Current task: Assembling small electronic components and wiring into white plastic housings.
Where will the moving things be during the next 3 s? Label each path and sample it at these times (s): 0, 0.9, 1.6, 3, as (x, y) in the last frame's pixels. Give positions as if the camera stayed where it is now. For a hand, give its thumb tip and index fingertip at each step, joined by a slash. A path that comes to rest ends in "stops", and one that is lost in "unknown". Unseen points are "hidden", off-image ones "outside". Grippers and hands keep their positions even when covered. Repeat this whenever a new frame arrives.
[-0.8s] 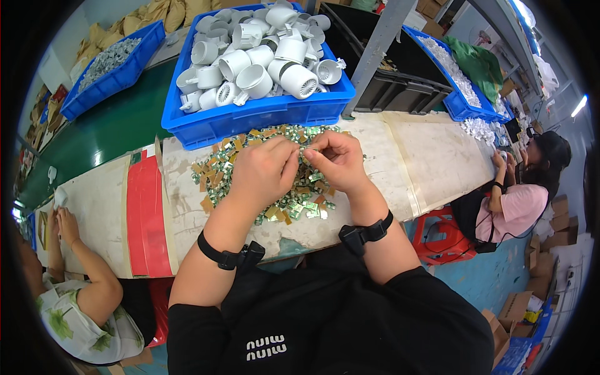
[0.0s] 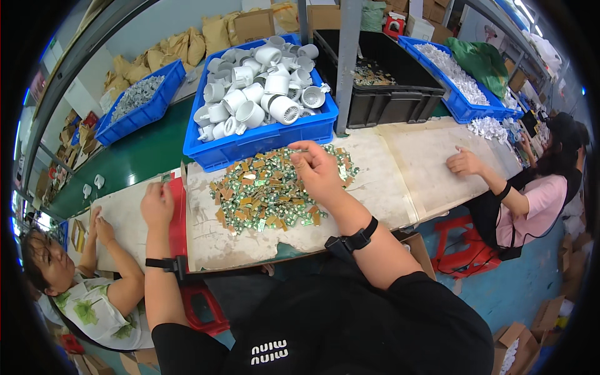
white plastic housing with vented face: hidden (207, 173) (258, 149) (266, 187)
white cylindrical plastic housing: hidden (465, 157) (286, 139) hidden
left hand: (168, 185)/(166, 185) (215, 170)/(207, 157) (265, 161)/(247, 136) (256, 161)/(268, 156)
right hand: (291, 156)/(290, 150) (454, 159)/(463, 152) (283, 154)/(293, 120) (275, 181)/(275, 157)

